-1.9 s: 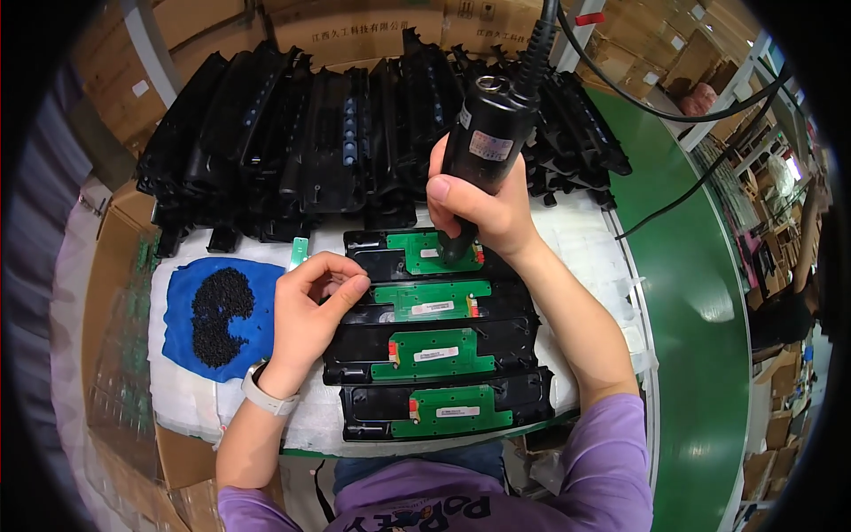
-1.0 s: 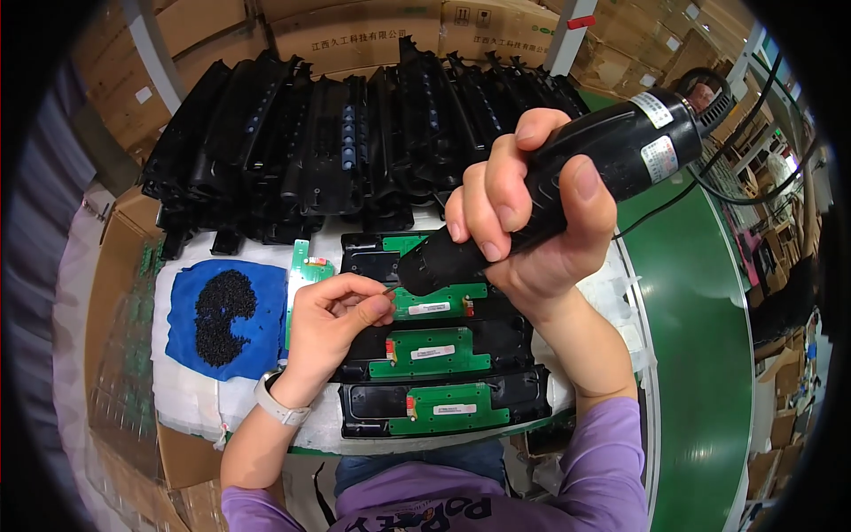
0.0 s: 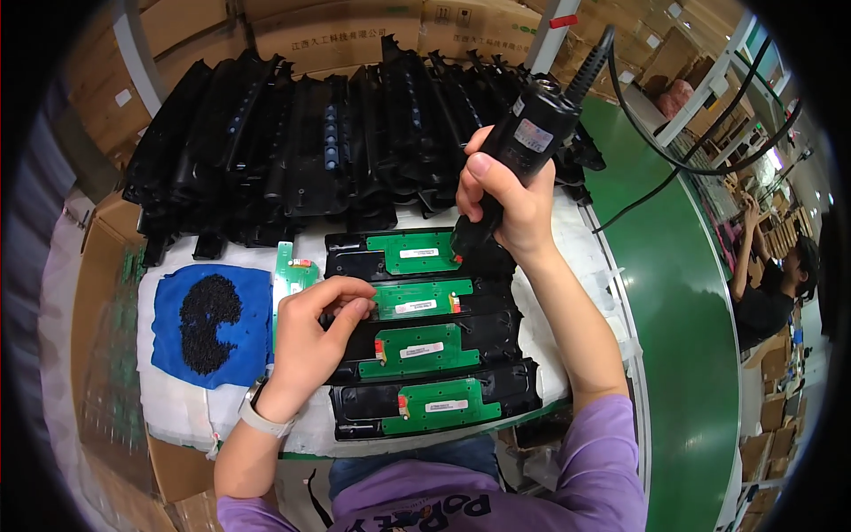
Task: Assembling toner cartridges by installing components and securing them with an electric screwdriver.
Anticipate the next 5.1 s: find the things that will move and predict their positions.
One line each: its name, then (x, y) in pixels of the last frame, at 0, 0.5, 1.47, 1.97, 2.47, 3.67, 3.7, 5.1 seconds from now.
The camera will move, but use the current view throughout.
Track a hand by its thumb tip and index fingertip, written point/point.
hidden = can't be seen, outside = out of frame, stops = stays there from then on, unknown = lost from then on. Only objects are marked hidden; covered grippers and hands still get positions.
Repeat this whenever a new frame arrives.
black electric screwdriver: (516, 160) (503, 164) (542, 212) (538, 136) (529, 140) (587, 202) (584, 203) (438, 139)
left hand: (362, 303)/(369, 294) (365, 300)/(370, 295) (390, 327)/(392, 310) (208, 316)/(190, 306) (196, 310)/(190, 316) (398, 298)/(409, 294) (399, 300)/(411, 295) (379, 317)/(382, 317)
right hand: (473, 159)/(470, 151) (458, 172)/(465, 181) (574, 168)/(519, 152) (499, 126)/(503, 132) (489, 132)/(495, 141) (629, 179)/(573, 140) (625, 182)/(570, 144) (378, 144)/(383, 138)

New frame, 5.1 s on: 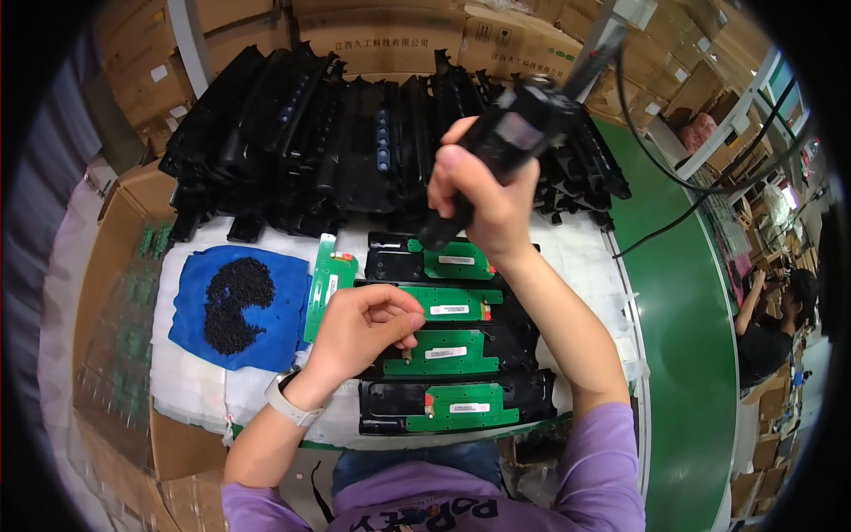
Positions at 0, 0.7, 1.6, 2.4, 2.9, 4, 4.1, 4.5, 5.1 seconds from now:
black electric screwdriver: (499, 157) (423, 147) (575, 223) (570, 231) (511, 191) (560, 203) (556, 208) (549, 214) (538, 193)
left hand: (416, 315)/(418, 316) (393, 290)/(398, 282) (395, 296)/(399, 289) (402, 308)/(402, 307) (392, 285)/(393, 285) (397, 293)/(400, 287) (397, 296)/(401, 289) (402, 310)/(402, 295) (231, 313)/(216, 303)
right hand: (447, 153)/(449, 149) (382, 149)/(395, 164) (627, 191)/(580, 157) (601, 205)/(563, 176) (461, 194)/(460, 181) (575, 167)/(532, 147) (585, 166)/(541, 145) (573, 169)/(537, 160) (496, 198)/(493, 190)

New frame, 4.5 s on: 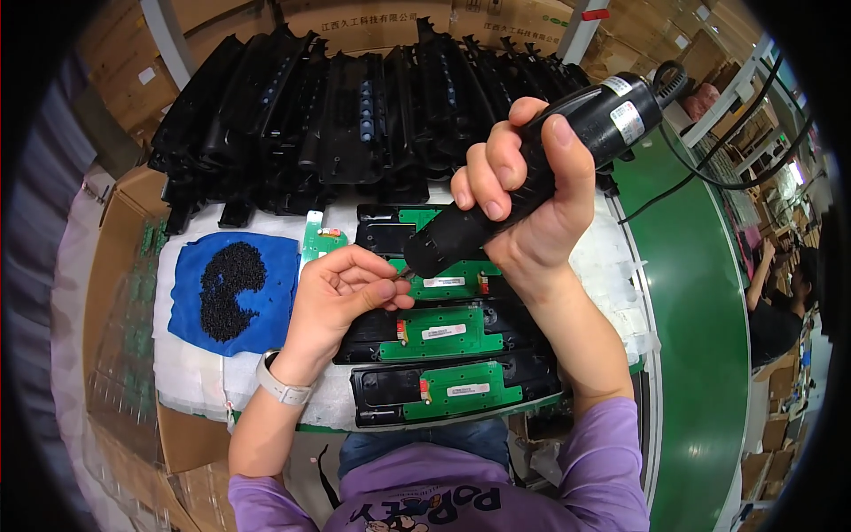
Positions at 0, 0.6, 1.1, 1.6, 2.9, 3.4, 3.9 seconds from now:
black electric screwdriver: (539, 170) (530, 152) (508, 156) (614, 191) (561, 199) (499, 171) (463, 168)
left hand: (392, 285)/(392, 269) (226, 300)/(210, 291) (217, 264)/(216, 264) (393, 248)/(403, 257) (412, 287)/(414, 286) (350, 248)/(366, 237) (358, 244)/(376, 255)
right hand: (562, 118)/(521, 111) (483, 159)/(481, 152) (458, 179)/(473, 181) (638, 194)/(581, 141) (605, 167)/(560, 135) (443, 183)/(446, 161) (404, 196)/(424, 203)

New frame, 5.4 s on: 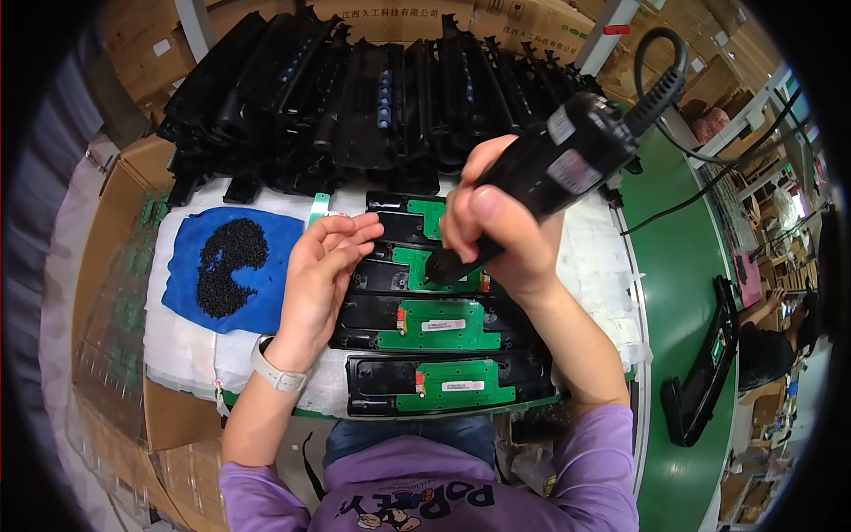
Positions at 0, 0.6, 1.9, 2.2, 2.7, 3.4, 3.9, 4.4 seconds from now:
black electric screwdriver: (539, 180) (473, 213) (579, 198) (580, 197) (556, 226) (607, 237) (598, 243) (601, 244)
left hand: (355, 234)/(363, 224) (358, 230)/(378, 231) (406, 270)/(409, 272) (402, 260)/(411, 254) (375, 241)/(388, 243) (401, 260)/(407, 266) (424, 288)/(423, 291) (429, 295)/(432, 297)
right hand: (481, 190)/(472, 168) (396, 253)/(418, 221) (619, 172)/(572, 138) (589, 171)/(558, 153) (471, 246)/(491, 218) (619, 236)/(587, 196) (653, 216)/(615, 185) (646, 216)/(615, 187)

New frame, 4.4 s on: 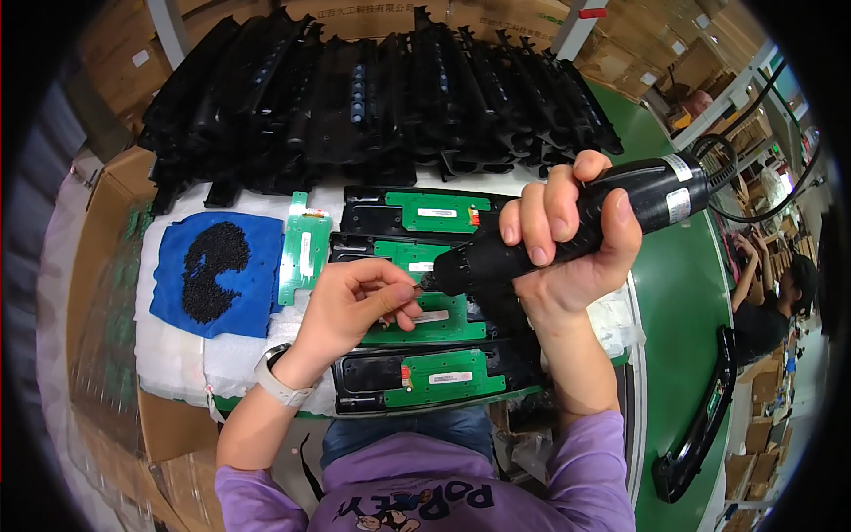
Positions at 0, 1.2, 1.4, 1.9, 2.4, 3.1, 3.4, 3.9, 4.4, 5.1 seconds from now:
black electric screwdriver: (578, 223) (522, 169) (525, 175) (597, 210) (581, 215) (595, 216) (580, 215) (580, 221) (568, 242) (578, 227)
left hand: (409, 288)/(412, 289) (207, 245)/(205, 243) (247, 243)/(251, 240) (411, 283)/(419, 280) (412, 294)/(415, 289) (368, 253)/(373, 246) (373, 258)/(383, 252) (372, 254)/(384, 254) (378, 264)/(387, 256) (415, 305)/(425, 298)
right hand: (625, 192)/(589, 163) (463, 184)/(476, 179) (464, 192)/(477, 183) (646, 203)/(592, 160) (631, 205)/(579, 166) (546, 238)/(543, 194) (528, 240)/(524, 199) (500, 252)/(516, 203) (470, 261)/(489, 230) (636, 216)/(588, 183)

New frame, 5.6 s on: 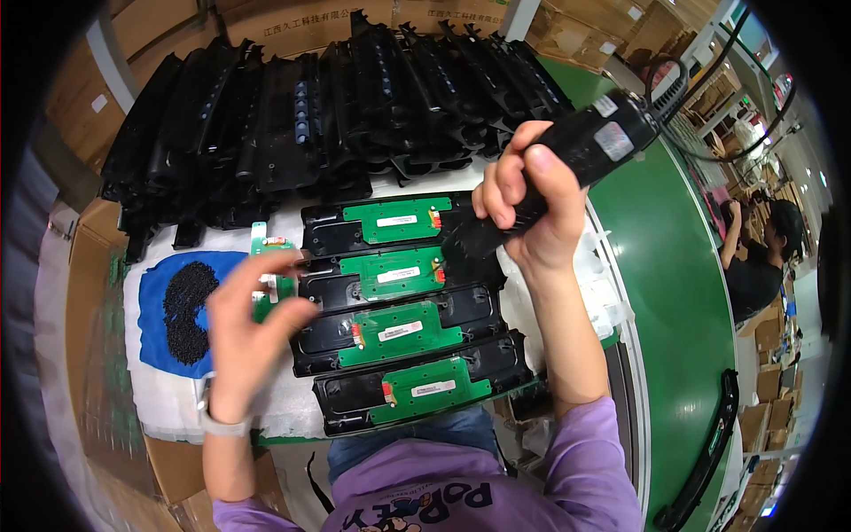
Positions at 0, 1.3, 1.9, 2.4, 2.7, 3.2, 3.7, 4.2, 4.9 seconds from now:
black electric screwdriver: (556, 173) (550, 200) (521, 218) (353, 151) (330, 153) (305, 166) (459, 193) (557, 228) (546, 255)
left hand: (296, 301)/(285, 270) (325, 308)/(326, 289) (357, 321)/(359, 301) (187, 310)/(168, 301) (181, 309)/(175, 307) (177, 295)/(177, 300) (272, 276)/(286, 283) (360, 298)/(376, 295) (362, 312)/(376, 302)
right hand: (532, 147)/(516, 142) (564, 173)/(535, 140) (552, 178)/(512, 153) (286, 185)/(300, 173) (272, 188)/(286, 183) (259, 206)/(282, 209) (429, 196)/(391, 153) (628, 207)/(564, 158) (612, 254)/(545, 191)

